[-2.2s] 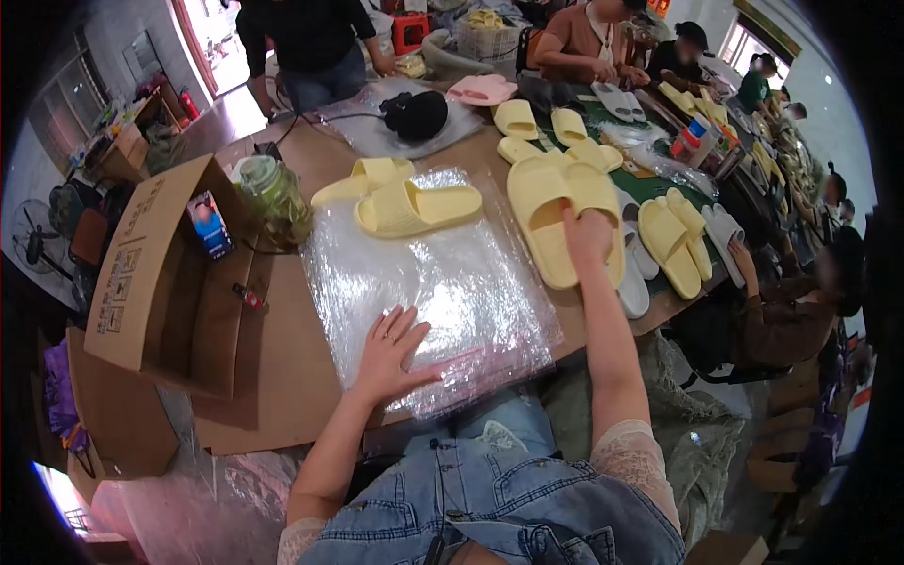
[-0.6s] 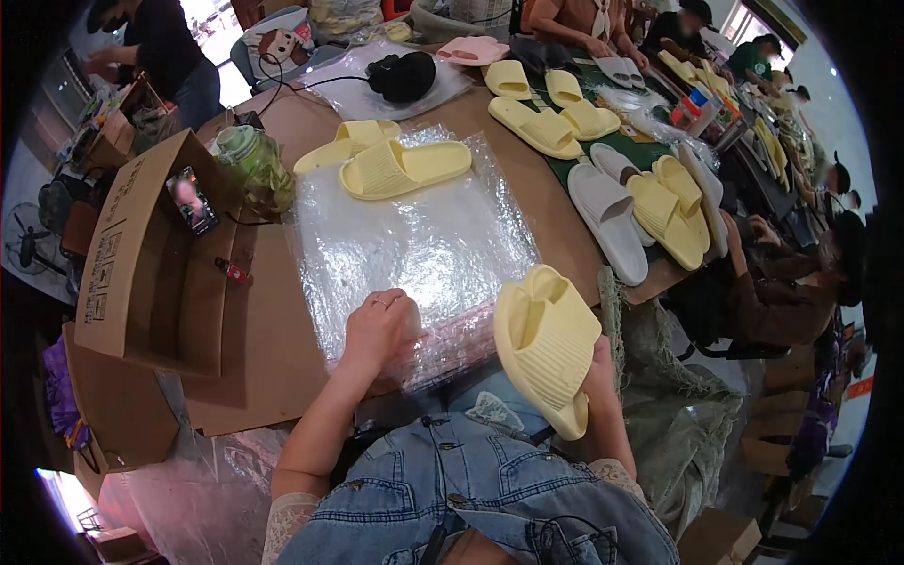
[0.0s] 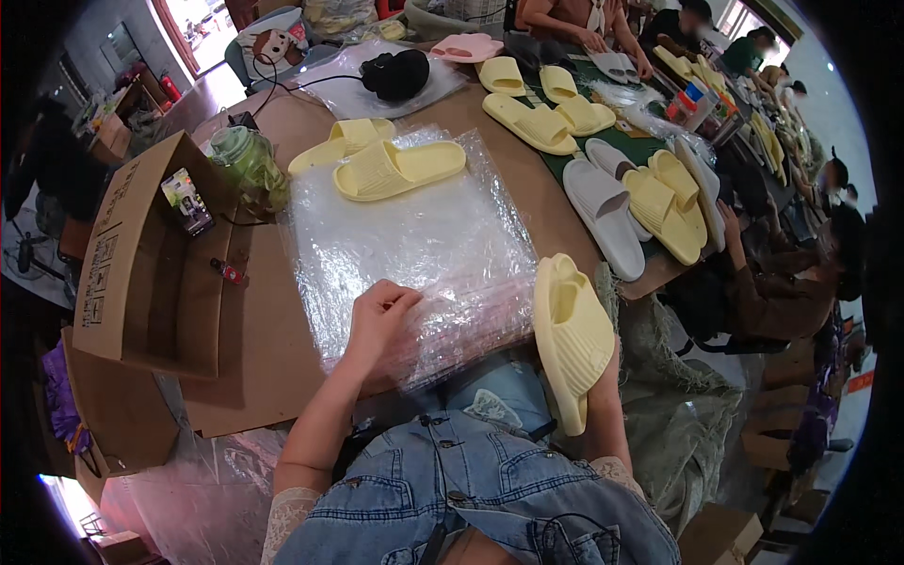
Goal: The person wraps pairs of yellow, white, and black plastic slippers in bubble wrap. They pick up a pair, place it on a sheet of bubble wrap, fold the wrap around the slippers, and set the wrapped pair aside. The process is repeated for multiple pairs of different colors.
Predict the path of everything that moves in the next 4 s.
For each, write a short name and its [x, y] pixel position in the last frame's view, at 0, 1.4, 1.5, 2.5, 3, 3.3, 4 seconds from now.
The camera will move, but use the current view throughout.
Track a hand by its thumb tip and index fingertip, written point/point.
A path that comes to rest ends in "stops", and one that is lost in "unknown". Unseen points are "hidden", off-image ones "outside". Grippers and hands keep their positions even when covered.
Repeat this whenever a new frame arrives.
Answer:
pair of yellow slippers: [572, 339] [518, 322] [506, 327] [441, 259] [440, 266] [436, 259] [453, 269]
clear plastic bag: [412, 264] [411, 260] [419, 265] [450, 291] [450, 291] [441, 275] [455, 279]
left hand: [417, 299]/[418, 297] [447, 287]/[449, 282] [469, 302]/[469, 294] [460, 353]/[461, 327] [399, 296]/[401, 271] [387, 298]/[395, 276] [385, 293]/[369, 253]
right hand: [579, 332]/[572, 316] [500, 333]/[527, 336] [486, 334]/[513, 337] [464, 324]/[480, 283] [476, 280]/[493, 284] [422, 264]/[443, 263] [442, 267]/[459, 267]

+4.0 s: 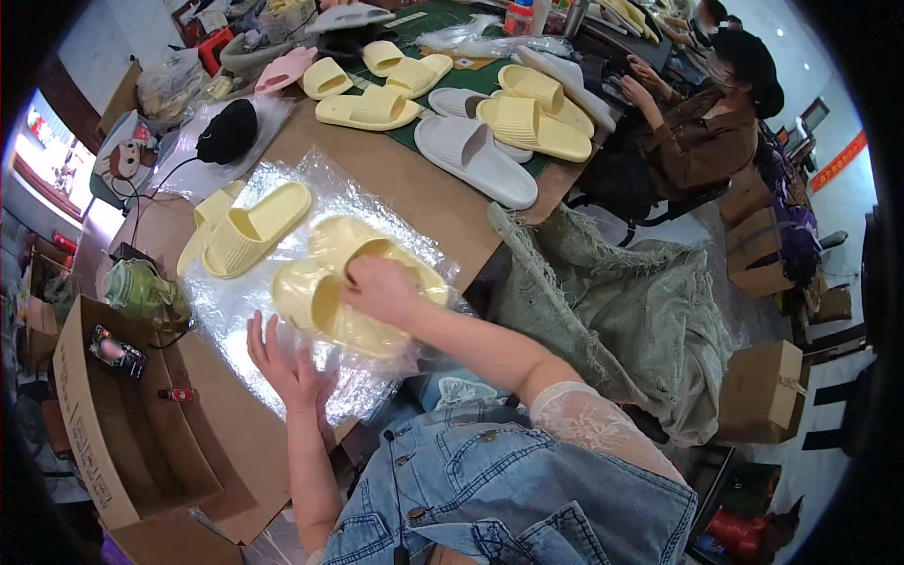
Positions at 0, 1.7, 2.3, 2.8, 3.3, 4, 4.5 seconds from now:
pair of light grey slippers: [477, 147] [456, 142] [353, 238] [362, 236] [339, 243] [404, 264] [475, 305]
left hand: [303, 343]/[270, 316] [326, 339]/[310, 320] stops
right hand: [342, 291]/[358, 282] [457, 126]/[456, 116] [339, 227]/[320, 210] [367, 184]/[384, 197] [359, 238]/[363, 215] [429, 248]/[432, 240] [496, 287]/[487, 270]

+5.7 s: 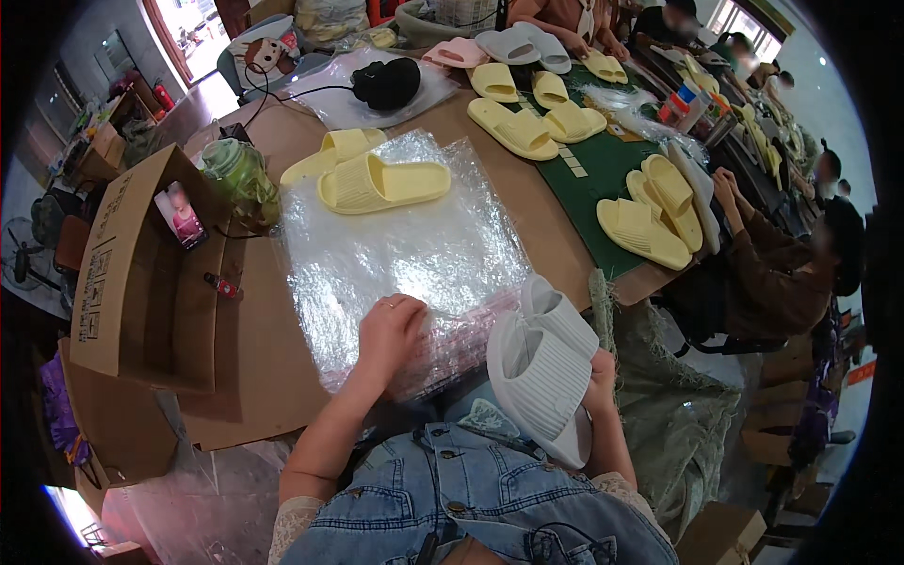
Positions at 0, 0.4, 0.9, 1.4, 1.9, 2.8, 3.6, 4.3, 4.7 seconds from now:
pair of light grey slippers: [545, 367] [538, 365] [534, 363] [535, 364] [551, 368] [504, 380] [472, 324] [459, 272] [458, 250]
clear plastic bag: [405, 273] [405, 267] [407, 264] [408, 261] [405, 274] [411, 270] [422, 279] [472, 309] [471, 276]
left hand: [424, 316]/[421, 309] [417, 296]/[420, 289] [429, 287]/[417, 270] [423, 303]/[424, 289] [405, 306]/[405, 298] [412, 288]/[417, 276] [458, 336]/[463, 330] [486, 431]/[495, 427] [461, 388]/[462, 363]
right hand: [561, 365]/[558, 349] [555, 366]/[553, 348] [551, 365]/[552, 344] [550, 365]/[551, 345] [564, 369]/[562, 351] [525, 370]/[516, 354] [481, 318]/[493, 317] [461, 258]/[476, 262] [466, 275]/[476, 239]

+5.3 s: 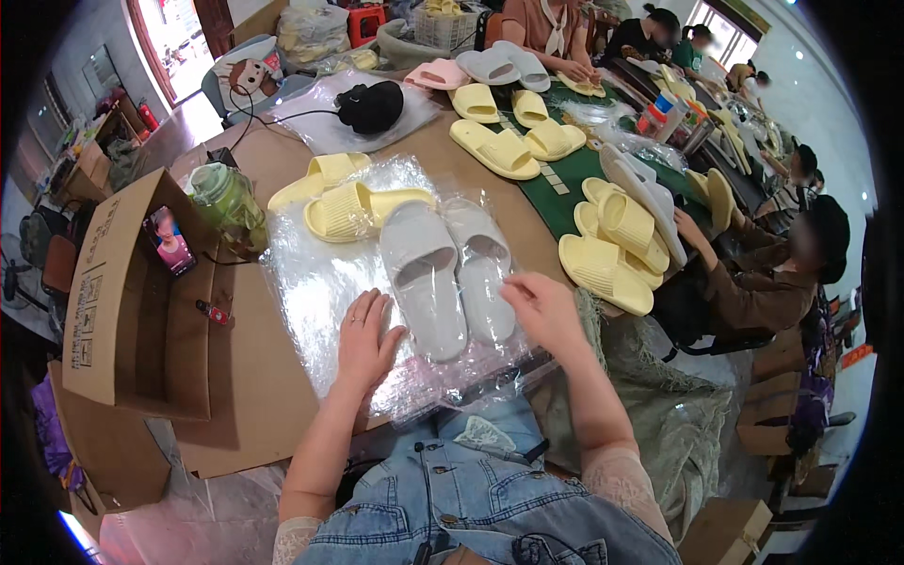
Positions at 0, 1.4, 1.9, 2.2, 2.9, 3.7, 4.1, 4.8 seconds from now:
pair of light grey slippers: [448, 275] [649, 420] hidden hidden hidden hidden hidden hidden
clear plastic bag: [455, 297] [650, 426] hidden hidden hidden hidden hidden hidden
pair of large grey slippers: [644, 198] [644, 198] [644, 198] [640, 188] [629, 129] [477, 252] [479, 260] [459, 269]
right hand: [501, 297]/[508, 289] [661, 414]/[660, 419] [650, 321]/[651, 318] [661, 232]/[679, 224] [626, 159]/[639, 153] [463, 309]/[471, 293] [512, 253]/[523, 230] [468, 260]/[476, 247]

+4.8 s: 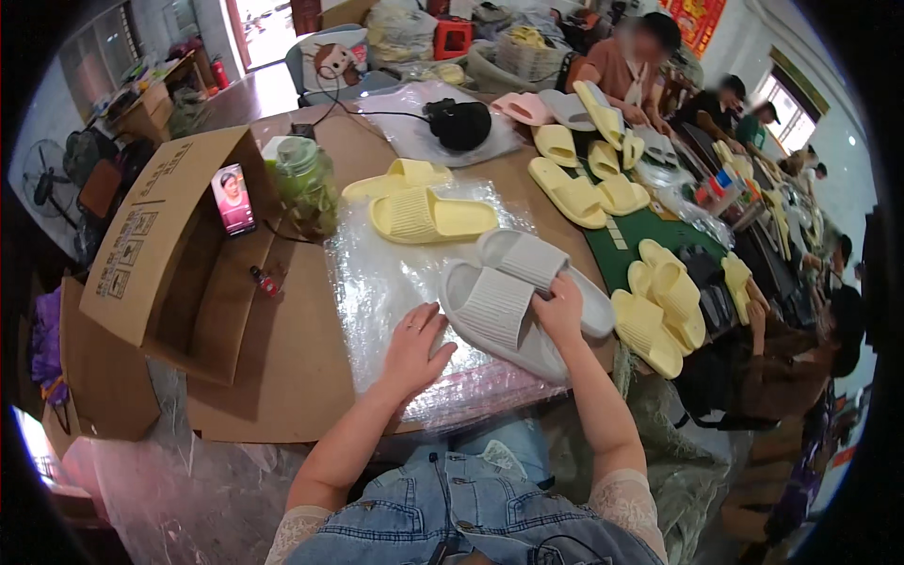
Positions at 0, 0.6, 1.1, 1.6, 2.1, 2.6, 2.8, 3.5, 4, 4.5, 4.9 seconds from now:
pair of large grey slippers: [520, 299] [506, 311] [512, 302] [495, 314] [509, 312] [507, 313] [510, 311] [523, 305] [576, 367] [562, 377] [581, 383]
left hand: [452, 347]/[444, 317] [452, 346]/[444, 315] [451, 348]/[443, 318] [448, 348]/[442, 313] [451, 346]/[443, 317] [449, 347]/[442, 318] [455, 357]/[446, 319] [433, 370]/[435, 359] [428, 367]/[427, 348] [439, 367]/[438, 356] [462, 346]/[459, 340]
right hand: [528, 293]/[538, 283] [521, 306]/[536, 294] [529, 298]/[542, 305] [497, 305]/[519, 309] [514, 300]/[529, 315] [512, 302]/[526, 318] [515, 301]/[528, 317] [540, 299]/[544, 319] [585, 377]/[584, 367] [573, 390]/[575, 373] [588, 393]/[590, 376]

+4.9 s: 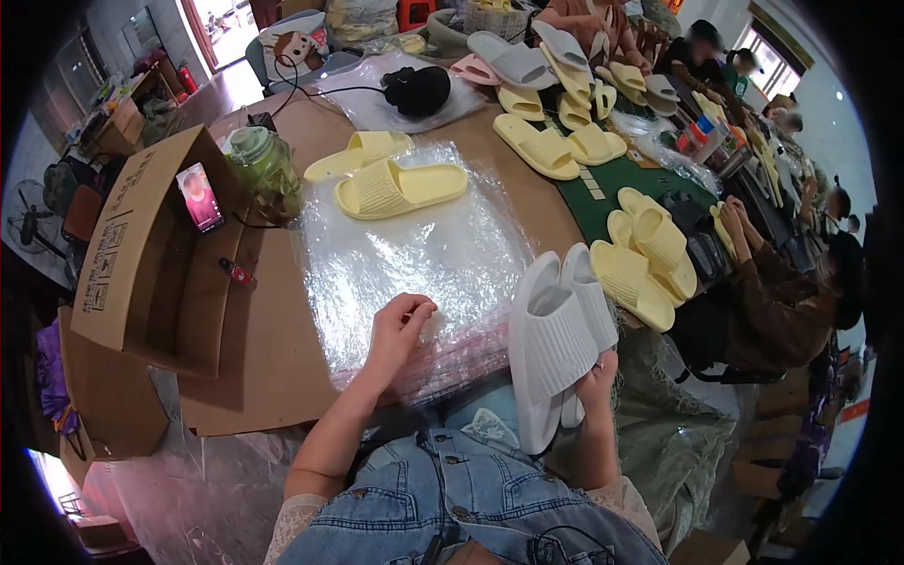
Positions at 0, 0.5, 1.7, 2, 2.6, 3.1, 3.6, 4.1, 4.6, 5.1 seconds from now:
pair of large grey slippers: [561, 342] [562, 344] [549, 343] [520, 362] [481, 341] [479, 259] [478, 246] [492, 231] [484, 238] [484, 230]
clear plastic bag: [417, 274] [417, 271] [420, 276] [423, 274] [440, 286] [490, 299] [478, 275] [492, 261] [485, 264] [482, 258]
left hand: [434, 313]/[431, 307] [438, 324]/[441, 315] [422, 322]/[423, 320] [427, 308]/[428, 307] [501, 384]/[500, 377] [510, 454]/[515, 446] [438, 353]/[434, 304] [425, 370]/[430, 355] [412, 302]/[406, 283] [409, 303]/[404, 289]
right hand: [572, 352]/[574, 334] [573, 355]/[575, 335] [565, 366]/[569, 339] [546, 393]/[538, 359] [493, 349]/[512, 349] [483, 257]/[500, 265] [484, 229]/[498, 238] [494, 212]/[511, 226] [509, 403]/[496, 394] [476, 221]/[502, 231]

